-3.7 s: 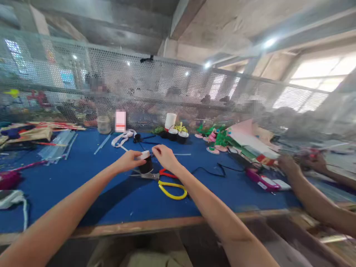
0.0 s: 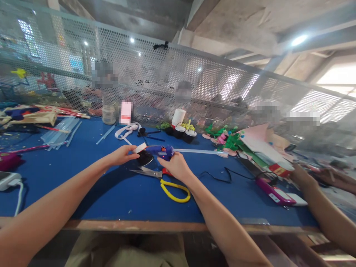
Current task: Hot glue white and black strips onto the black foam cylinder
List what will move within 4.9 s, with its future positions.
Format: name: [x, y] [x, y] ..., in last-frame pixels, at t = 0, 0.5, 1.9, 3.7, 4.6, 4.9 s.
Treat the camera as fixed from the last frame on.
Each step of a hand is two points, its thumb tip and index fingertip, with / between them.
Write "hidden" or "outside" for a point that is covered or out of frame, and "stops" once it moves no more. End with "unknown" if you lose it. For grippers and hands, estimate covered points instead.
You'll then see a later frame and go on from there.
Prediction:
black foam cylinder with white top: [144, 155] [143, 155] [143, 155] [144, 152] [152, 155] [150, 157]
blue hot glue gun: [162, 151] [165, 150] [166, 149] [171, 148] hidden hidden
left hand: [141, 155]/[140, 157] [140, 156]/[140, 156] [141, 156]/[142, 155] [140, 153]/[139, 154] [147, 158]/[150, 154] [148, 159]/[150, 155]
right hand: [160, 157]/[164, 163] [161, 156]/[166, 163] [162, 156]/[165, 162] [171, 148]/[173, 157] [164, 145]/[163, 149] [153, 158]/[156, 157]

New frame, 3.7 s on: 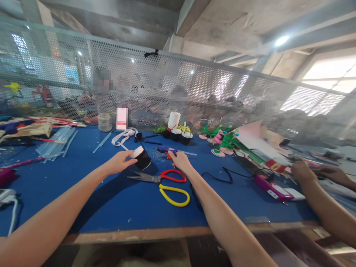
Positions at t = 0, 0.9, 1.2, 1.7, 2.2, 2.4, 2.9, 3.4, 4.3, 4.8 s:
black foam cylinder with white top: [142, 158] [150, 161] [148, 163] [149, 166] [151, 170] [151, 170] [151, 170] [152, 168] [146, 170] [147, 172]
blue hot glue gun: [168, 152] hidden hidden hidden hidden hidden hidden [173, 160] stops
left hand: [138, 160]/[136, 161] [145, 164]/[147, 159] [145, 165]/[147, 161] [146, 168]/[148, 167] [147, 170]/[147, 171] [147, 169]/[149, 170] [146, 170]/[152, 166] [146, 169]/[152, 164] [148, 171]/[149, 170] [149, 170]/[150, 170]
right hand: [169, 152]/[171, 161] [161, 150]/[161, 154] [150, 164]/[154, 162] [154, 162]/[156, 164] [158, 160]/[159, 163] [158, 159]/[159, 162] [158, 158]/[160, 161] [156, 155]/[157, 160] [151, 161]/[153, 165] [151, 161]/[152, 164]

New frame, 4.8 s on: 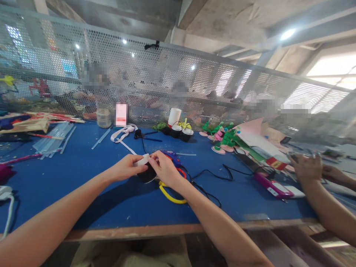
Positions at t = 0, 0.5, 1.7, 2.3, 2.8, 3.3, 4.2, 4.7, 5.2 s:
black foam cylinder with white top: [146, 169] [146, 169] [145, 175] [131, 221] [148, 189] [143, 161] stops
blue hot glue gun: [173, 158] [173, 158] [173, 158] [173, 158] [173, 158] [165, 154] [161, 150] [160, 155] [161, 156]
thin black strip: hidden hidden [153, 157] [144, 166] [135, 157] [136, 151] stops
left hand: [149, 167]/[149, 168] [149, 167]/[149, 167] [145, 169]/[149, 171] [127, 211]/[132, 214] [143, 182]/[140, 183] [142, 159]/[142, 162] [141, 158]/[139, 163] stops
right hand: [150, 159]/[151, 162] [150, 159]/[152, 162] [158, 152]/[155, 154] [147, 131]/[142, 130] [162, 142]/[162, 144] [170, 160]/[171, 162] [159, 158]/[160, 160] [157, 161]/[159, 165] [158, 161]/[159, 163]

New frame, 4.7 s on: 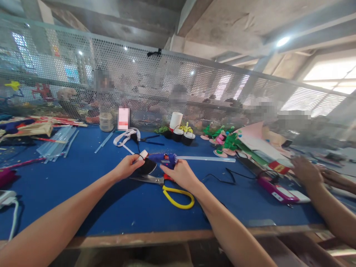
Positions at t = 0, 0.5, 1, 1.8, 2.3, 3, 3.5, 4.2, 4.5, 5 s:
blue hot glue gun: [165, 159] [165, 160] [164, 160] [172, 157] [172, 157] [172, 157] [173, 151] [173, 143] [172, 149] [164, 157]
right hand: [162, 165]/[163, 169] [163, 165]/[163, 167] [162, 166]/[165, 170] [140, 155]/[141, 152] [145, 153]/[149, 156] [148, 150]/[148, 154] [160, 145]/[155, 149] [175, 154]/[176, 148] [167, 157]/[168, 157] [162, 163]/[159, 162]

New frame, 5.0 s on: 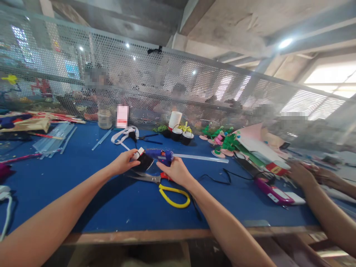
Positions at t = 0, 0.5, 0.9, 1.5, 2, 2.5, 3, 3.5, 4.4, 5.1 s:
right hand: [158, 162]/[155, 160] [158, 164]/[156, 164] [157, 165]/[156, 165] [158, 165]/[157, 167] [160, 162]/[160, 165] [161, 162]/[162, 166] [160, 164]/[161, 167] [158, 166]/[157, 168] [161, 161]/[164, 165] [160, 164]/[164, 170]

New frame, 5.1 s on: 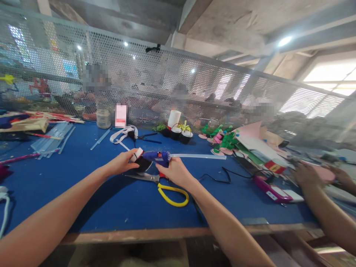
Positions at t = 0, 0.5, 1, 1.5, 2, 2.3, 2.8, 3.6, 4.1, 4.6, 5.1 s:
black foam cylinder with white top: [142, 161] [142, 161] [142, 160] [142, 158] [146, 161] [146, 162] [150, 163] [153, 164] [154, 164] [150, 164] [145, 163]
blue hot glue gun: [159, 157] [160, 156] [164, 150] [173, 151] [178, 157] stops
thin black strip: [136, 155] [136, 155] [136, 155] [138, 153] [142, 154] [147, 152] [156, 149] [160, 149] hidden hidden hidden
left hand: [139, 165]/[141, 155] [139, 165]/[142, 154] [139, 164]/[140, 152] [138, 162]/[141, 149] [140, 167]/[151, 163] [142, 167]/[152, 160] [146, 166]/[148, 157] [148, 168]/[150, 161] [149, 168]/[151, 162] [152, 172]/[151, 162] [149, 165]/[148, 164]
right hand: [159, 164]/[162, 170] [159, 163]/[162, 169] [160, 158]/[163, 161] [173, 150]/[175, 158] [145, 149]/[146, 156] [147, 150]/[146, 155] [164, 143]/[161, 147] [163, 143]/[161, 150] [159, 147]/[159, 153] [157, 149]/[155, 153] [150, 153]/[150, 154]

